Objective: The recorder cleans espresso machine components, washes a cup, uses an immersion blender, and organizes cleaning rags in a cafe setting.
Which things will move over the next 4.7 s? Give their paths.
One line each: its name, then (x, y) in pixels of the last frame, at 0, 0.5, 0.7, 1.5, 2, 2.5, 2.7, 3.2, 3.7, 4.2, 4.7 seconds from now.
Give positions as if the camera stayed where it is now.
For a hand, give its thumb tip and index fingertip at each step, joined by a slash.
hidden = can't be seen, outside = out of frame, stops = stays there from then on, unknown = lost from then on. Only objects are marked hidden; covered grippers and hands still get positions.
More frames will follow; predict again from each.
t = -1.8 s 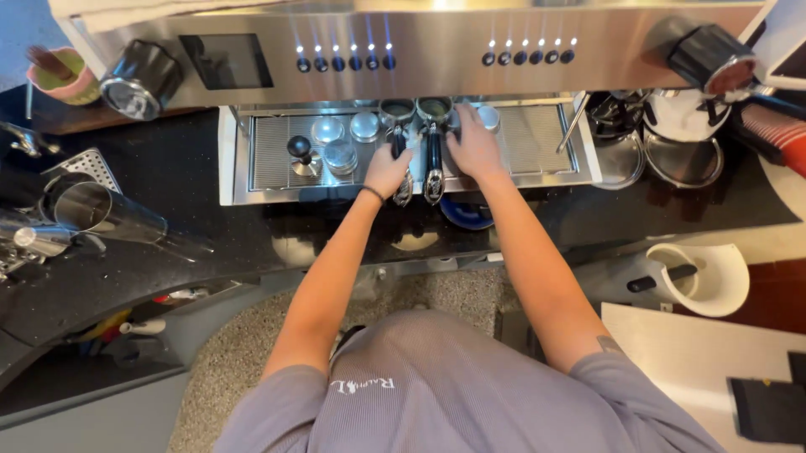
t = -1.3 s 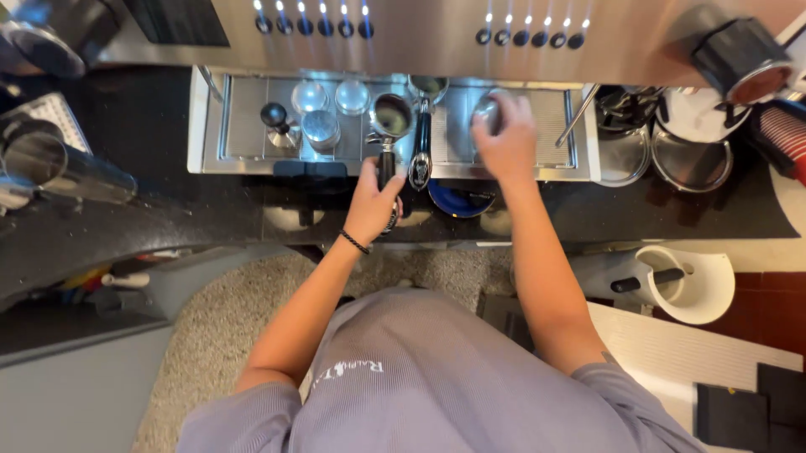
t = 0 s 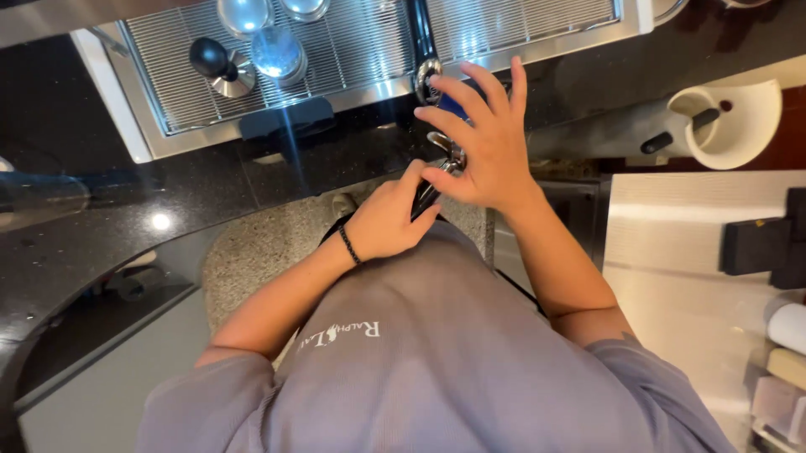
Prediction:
black-handled portafilter: (435, 182) (424, 115) (363, 93) (232, 60) (203, 72) (279, 91) stops
black-handled portafilter: (422, 44) (422, 44) (422, 44) (422, 44) (422, 44) (422, 44) (422, 44) (419, 39) (486, 150) (514, 167) (490, 70)
steel filter basket: hidden (447, 78) (373, 32) hidden hidden hidden hidden hidden hidden hidden hidden
steel filter basket: outside outside outside outside outside outside outside outside (507, 102) (530, 131) outside
left hand: (438, 208)/(427, 170) (403, 175)/(365, 85) (329, 144)/(288, 68) (237, 153)/(162, 104) (176, 126)/(141, 84) (348, 98)/(355, 83) (414, 66)/(393, 40) (427, 57)/(414, 46) (484, 174)/(480, 157) (495, 185)/(486, 148) (474, 61)/(433, 8)
right hand: (426, 174)/(429, 116) (435, 147)/(419, 118) (347, 145)/(332, 122) (227, 14)/(228, 13) (201, 16)/(208, 2) (412, 24)/(402, 17) outside (524, 0)/outside (490, 128)/(503, 74) (509, 157)/(510, 96) (502, 70)/(482, 71)

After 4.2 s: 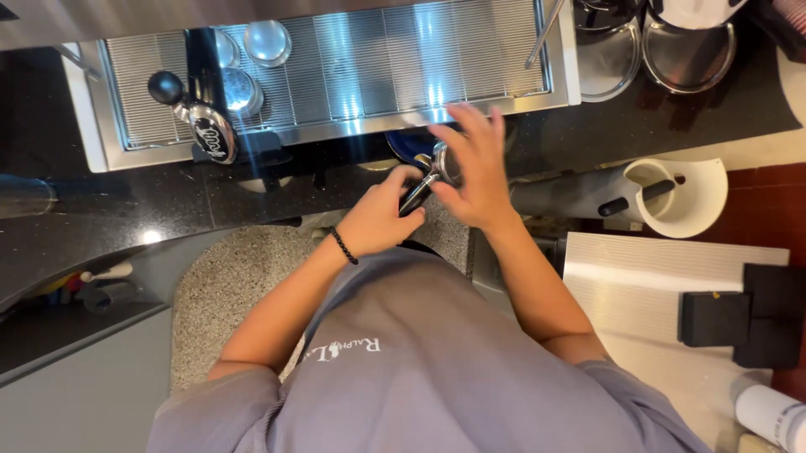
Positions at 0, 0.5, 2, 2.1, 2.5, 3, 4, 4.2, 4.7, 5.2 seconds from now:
black-handled portafilter: (422, 189) (406, 101) (334, 42) (365, 71) (429, 67) (409, 88) stops
steel filter basket: (447, 160) (429, 41) hidden hidden hidden hidden hidden hidden hidden hidden
black-handled tamper: (171, 93) (171, 93) (171, 93) (171, 93) (171, 93) (171, 93) hidden hidden hidden (196, 109)
round metal coffee distributor: (239, 92) (239, 92) (239, 92) (239, 92) (239, 92) (239, 92) (250, 210) (245, 218) (230, 198) (255, 201)
black rubber tamping mat: (249, 150) (249, 150) (249, 150) (249, 150) (249, 150) (249, 164) (226, 250) (226, 235) (213, 217) (213, 217)
left hand: (424, 211)/(419, 176) (396, 93)/(373, 49) (306, 83)/(304, 47) (309, 85)/(308, 50) (376, 129)/(378, 102) (224, 181)/(192, 158) (228, 270)/(238, 269) (262, 253)/(272, 253) (262, 237)/(276, 256) (224, 110)/(195, 87)
right hand: (425, 181)/(432, 128) (430, 106)/(416, 106) (342, 2)/(343, 3) (369, 23)/(364, 22) (426, 71)/(404, 40) (304, 147)/(301, 135) (234, 232)/(236, 192) (229, 239)/(226, 201) (228, 216)/(203, 188) (245, 221)/(232, 190)

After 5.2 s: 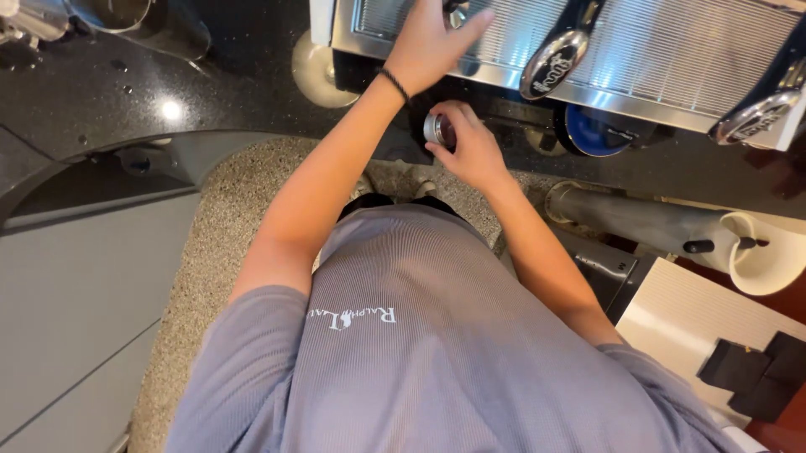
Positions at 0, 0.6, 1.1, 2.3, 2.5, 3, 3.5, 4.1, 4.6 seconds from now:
pair of steel filter baskets: outside outside outside (541, 102) (571, 129) (719, 199) hidden outside hidden
black-handled tamper: (453, 11) (399, 116) (406, 104) (400, 108) stops
round metal coffee distributor: (440, 130) (434, 121) (432, 101) stops
left hand: (489, 26)/outside (412, 128)/(409, 107) (429, 110)/(418, 75) (539, 130)/(568, 44) (564, 156)/(606, 88) (692, 253)/outside outside outside outside
right hand: (430, 147)/(436, 111) (426, 141)/(434, 101) (435, 128)/(441, 84) (529, 86)/(528, 60) (556, 120)/(552, 87) (641, 166)/(641, 126) unknown

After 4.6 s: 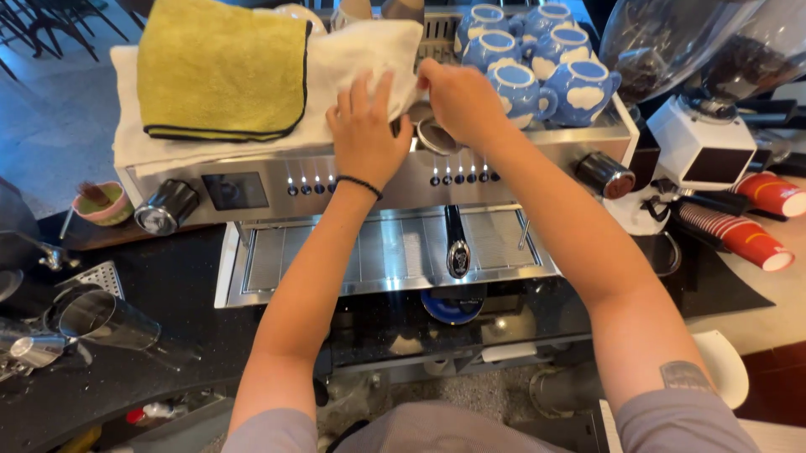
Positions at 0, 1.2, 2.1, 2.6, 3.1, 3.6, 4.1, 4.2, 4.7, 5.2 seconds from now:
white cloth: (356, 73) (345, 97) hidden hidden hidden hidden hidden hidden hidden hidden
left hand: (405, 119)/(387, 71) (442, 281)/(443, 248) outside unknown
right hand: (431, 83)/(426, 83) (468, 276)/(472, 253) outside unknown

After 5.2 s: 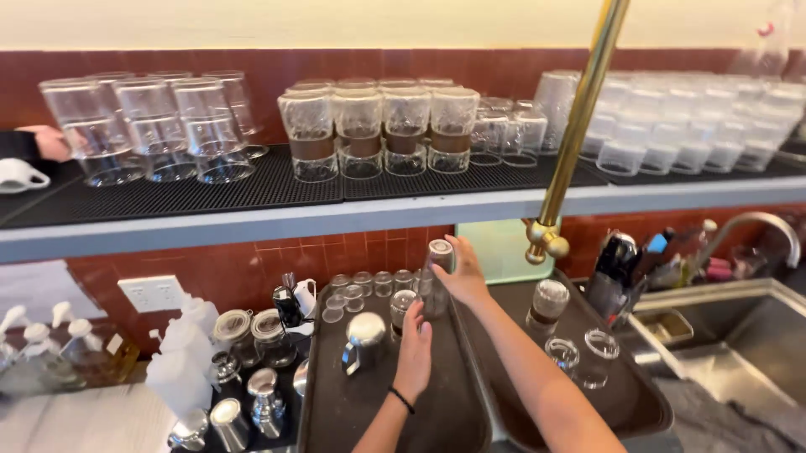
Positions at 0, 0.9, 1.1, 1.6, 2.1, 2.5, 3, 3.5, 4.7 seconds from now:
tall clear plastic measuring cup: (437, 274) (598, 369) (695, 421) outside outside outside outside outside outside
left hand: (426, 324)/(420, 304) (532, 379)/(524, 352) outside/(645, 392) outside outside (787, 330)/(769, 328) (733, 261)/(710, 251) (730, 262)/(711, 255) (767, 329)/(760, 331)
right hand: (433, 271)/(444, 246) (593, 443)/(648, 418) outside outside outside outside (795, 307)/(792, 282) (792, 296)/(790, 270) (786, 319)/(771, 290)

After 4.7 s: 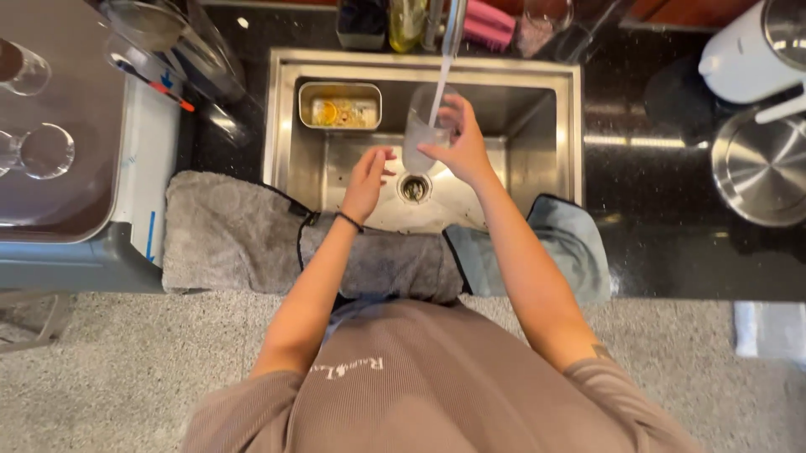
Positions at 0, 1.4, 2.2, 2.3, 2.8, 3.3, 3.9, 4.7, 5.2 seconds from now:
tall clear plastic measuring cup: (428, 128) (432, 110) (430, 118) (430, 118) (434, 118) (425, 115) (413, 152) (93, 432) outside
left hand: (382, 155)/(393, 154) (435, 122)/(420, 94) (427, 100)/(435, 89) (426, 100)/(432, 88) (401, 51)/(446, 72) outside/(483, 12) (381, 141)/(399, 115) outside/(39, 437) outside
right hand: (422, 148)/(450, 97) (416, 137)/(455, 92) (448, 134)/(463, 96) (441, 135)/(463, 95) (418, 139)/(465, 96) (413, 135)/(455, 89) (404, 186)/(437, 132) (156, 434)/(117, 366) outside

